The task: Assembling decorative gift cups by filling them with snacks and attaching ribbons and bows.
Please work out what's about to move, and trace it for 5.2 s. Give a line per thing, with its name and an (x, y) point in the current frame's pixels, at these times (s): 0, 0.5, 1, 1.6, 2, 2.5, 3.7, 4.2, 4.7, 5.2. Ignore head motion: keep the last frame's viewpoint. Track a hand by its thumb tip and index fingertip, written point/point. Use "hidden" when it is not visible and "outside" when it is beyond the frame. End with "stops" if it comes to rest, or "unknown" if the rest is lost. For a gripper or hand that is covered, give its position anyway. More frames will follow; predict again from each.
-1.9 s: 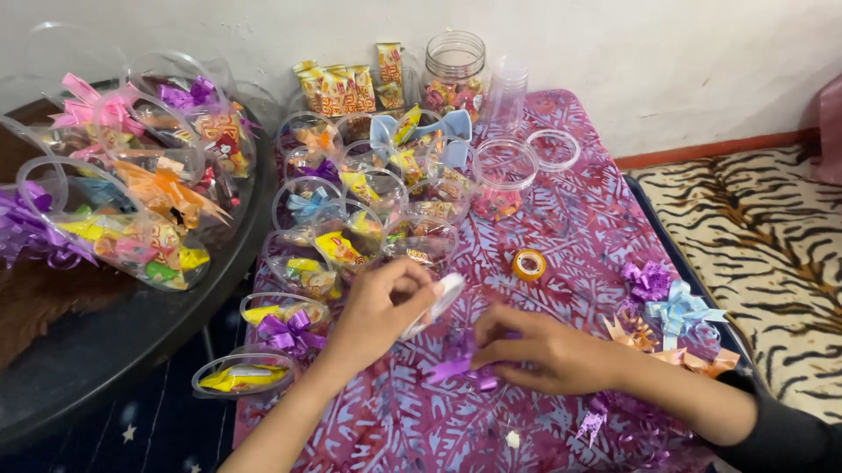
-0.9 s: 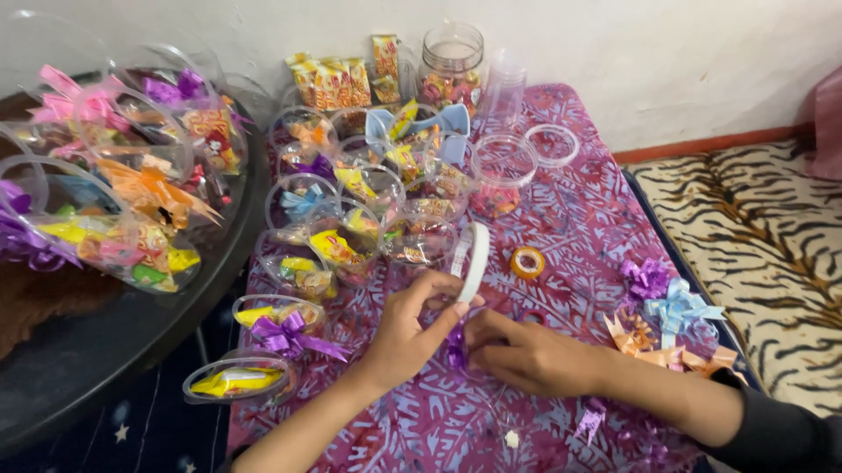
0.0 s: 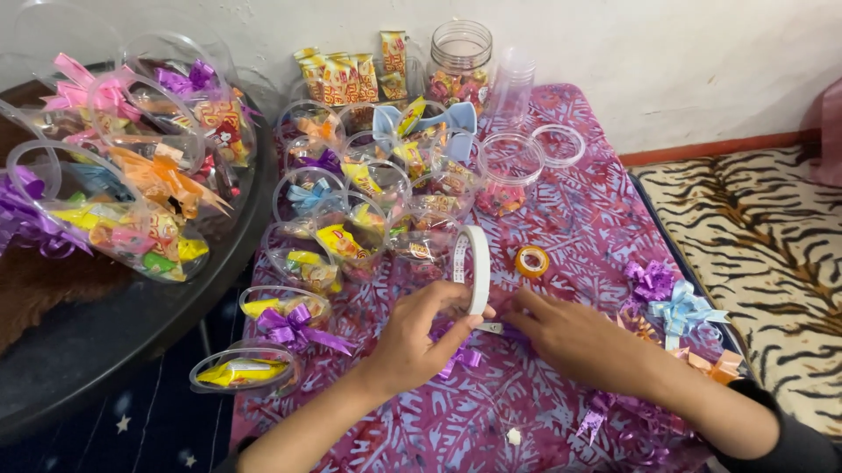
white tape roll: (471, 271) (459, 275) (484, 284) (481, 288) (478, 292) (480, 300) (471, 295) (470, 309) (464, 304) (466, 284)
purple-handled scissors: (510, 331) (539, 297) (531, 350) (530, 318) (532, 321) (534, 324) (540, 285) (511, 329) (512, 342) (512, 342)
left hand: (477, 320)/(474, 299) (473, 326)/(462, 300) (481, 327)/(472, 284) (474, 319)/(469, 293) (469, 323)/(470, 277) (473, 328)/(487, 288) (468, 314)/(478, 272) (472, 319)/(486, 283) (488, 341)/(517, 307) (479, 327)/(518, 298)
right hand: (540, 337)/(500, 307) (550, 316)/(527, 271) (544, 367)/(526, 335) (552, 348)/(515, 289) (570, 355)/(517, 307) (574, 354)/(527, 313) (564, 302)/(540, 271) (512, 340)/(506, 313) (519, 319)/(512, 298) (527, 326)/(526, 316)

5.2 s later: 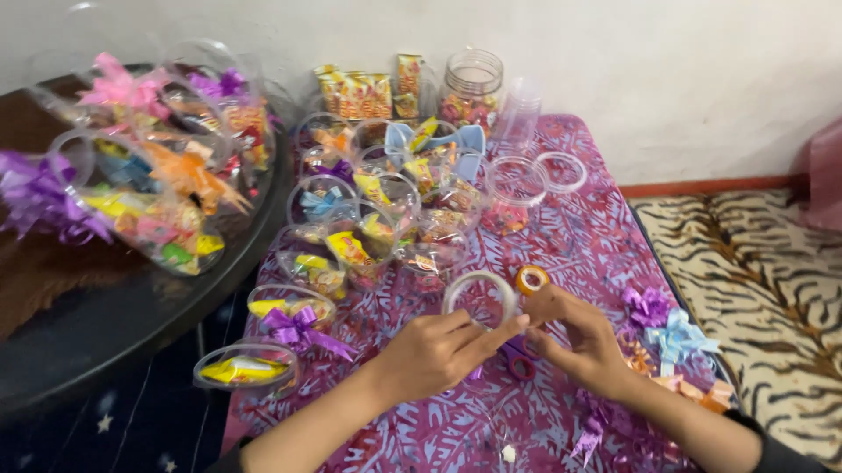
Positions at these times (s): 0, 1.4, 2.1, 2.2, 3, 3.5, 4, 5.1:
purple ribbon bow: (474, 371) (473, 324) (470, 303) (470, 307) (495, 324) (493, 313) (481, 310) (502, 318)
left hand: (481, 340)/(521, 313) (475, 328)/(478, 317) (472, 316)/(478, 286) (478, 323)/(483, 290) (495, 345)/(496, 321) (477, 316)/(480, 305) (480, 320)/(478, 309) (490, 335)/(491, 327)
right hand: (527, 342)/(527, 332) (505, 341)/(511, 320) (499, 340)/(496, 317) (497, 339)/(496, 320) (509, 335)/(513, 282) (527, 320)/(527, 294) (502, 329)/(500, 325) (507, 339)/(517, 338)

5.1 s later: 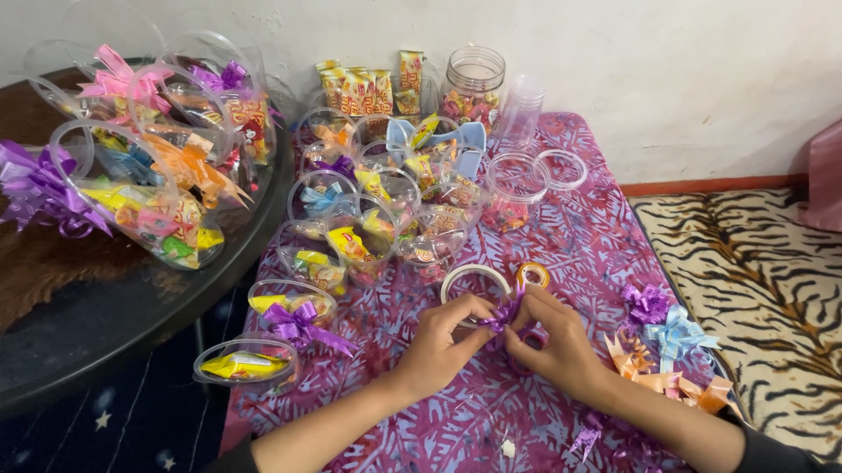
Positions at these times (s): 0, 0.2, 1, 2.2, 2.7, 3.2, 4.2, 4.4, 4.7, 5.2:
purple ribbon bow: (505, 315) (504, 315) (493, 308) (487, 310) (485, 313) (482, 311) (484, 305) (485, 306) (487, 309) (487, 315)
right hand: (508, 337)/(519, 337) (508, 330)/(530, 328) (512, 324)/(511, 303) (506, 328)/(503, 316) (501, 334)/(502, 326) (502, 334)/(501, 324) (502, 328)/(503, 320) (502, 327)/(504, 318) (503, 324)/(503, 317) (506, 336)/(507, 327)

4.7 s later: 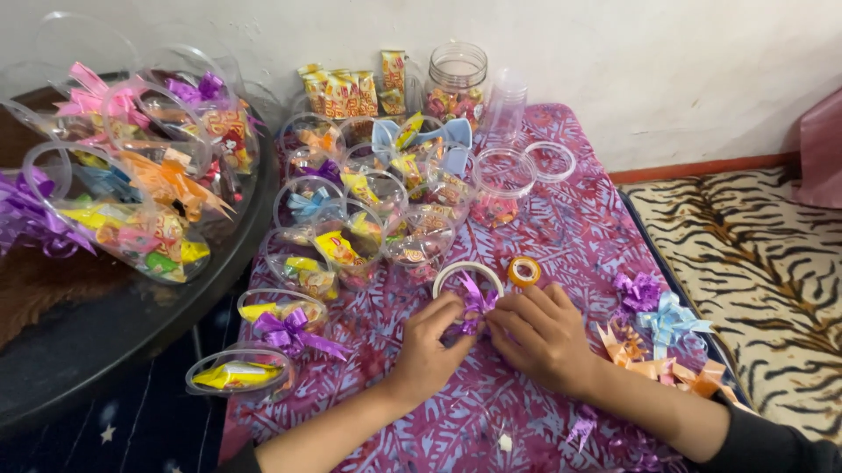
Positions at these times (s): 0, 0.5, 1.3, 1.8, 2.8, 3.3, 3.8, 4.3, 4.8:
purple ribbon bow: (475, 305) (472, 312) (462, 294) (471, 327) (439, 266) (452, 275) (437, 280) (422, 282) (419, 280)
left hand: (477, 329)/(479, 321) (479, 340)/(478, 329) (457, 310)/(455, 272) (467, 330)/(478, 299) (427, 273)/(439, 246) (427, 269)/(419, 234) (427, 273)/(419, 232) (414, 282)/(422, 221) (435, 283)/(426, 225)
right hand: (492, 319)/(490, 313) (496, 331)/(496, 322) (489, 404)/(483, 377) (492, 347)/(483, 327) (471, 256)/(460, 238) (485, 251)/(470, 241) (463, 274)/(452, 251) (439, 275)/(427, 255) (429, 269)/(425, 257)

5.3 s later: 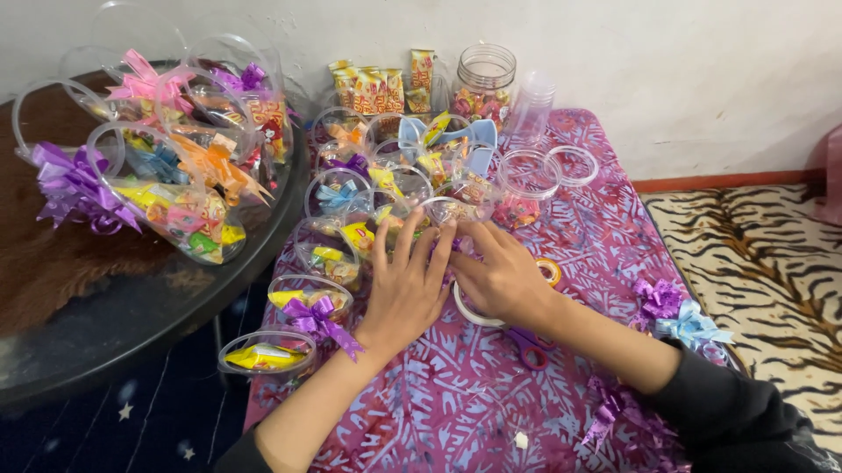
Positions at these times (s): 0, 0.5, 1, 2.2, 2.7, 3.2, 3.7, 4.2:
stack of clear plastic cups: (530, 109) (530, 109) (531, 105) (558, 105) (498, 205) (495, 211) (403, 184) (464, 208)
single clear plastic cup: hidden hidden hidden hidden hidden (532, 135) (526, 203) (537, 213)
left hand: (449, 274)/(455, 219) (496, 297)/(514, 262) (707, 334)/(748, 327) (502, 291)/(463, 222) (486, 277)/(453, 218) (482, 278)/(456, 221) (425, 256)/(395, 205) (466, 277)/(423, 218)
right hand: (449, 263)/(446, 255) (490, 189)/(484, 186) (527, 61)/(521, 53) (614, 79)/(605, 20) (532, 210)/(492, 135) (549, 168)/(523, 90) (541, 217)/(511, 167) (529, 195)/(509, 150)

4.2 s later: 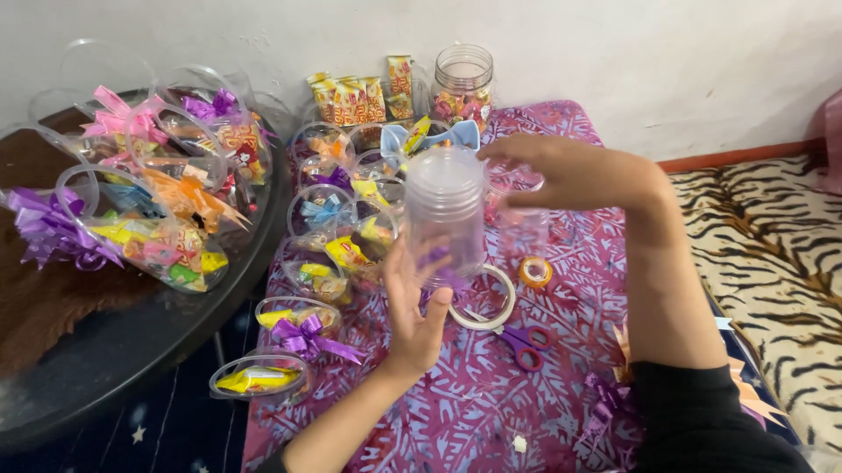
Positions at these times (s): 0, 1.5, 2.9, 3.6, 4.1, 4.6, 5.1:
stack of clear plastic cups: (446, 217) (521, 118) stops
single clear plastic cup: (518, 218) (525, 227) (497, 278) (504, 344) (526, 360) (502, 350) (497, 336)
left hand: (448, 287)/(402, 230) (508, 335)/(524, 305) (503, 322)/(463, 279) (528, 364)/(498, 306) (535, 385)/(530, 325) (511, 372)/(505, 311) (499, 366)/(488, 301)
right hand: (507, 202)/(486, 157) (549, 89)/(554, 57) (507, 218)/(479, 223) (515, 150)/(497, 139) (508, 137)/(498, 124) (468, 97)/(465, 118) (422, 78)/(412, 113)

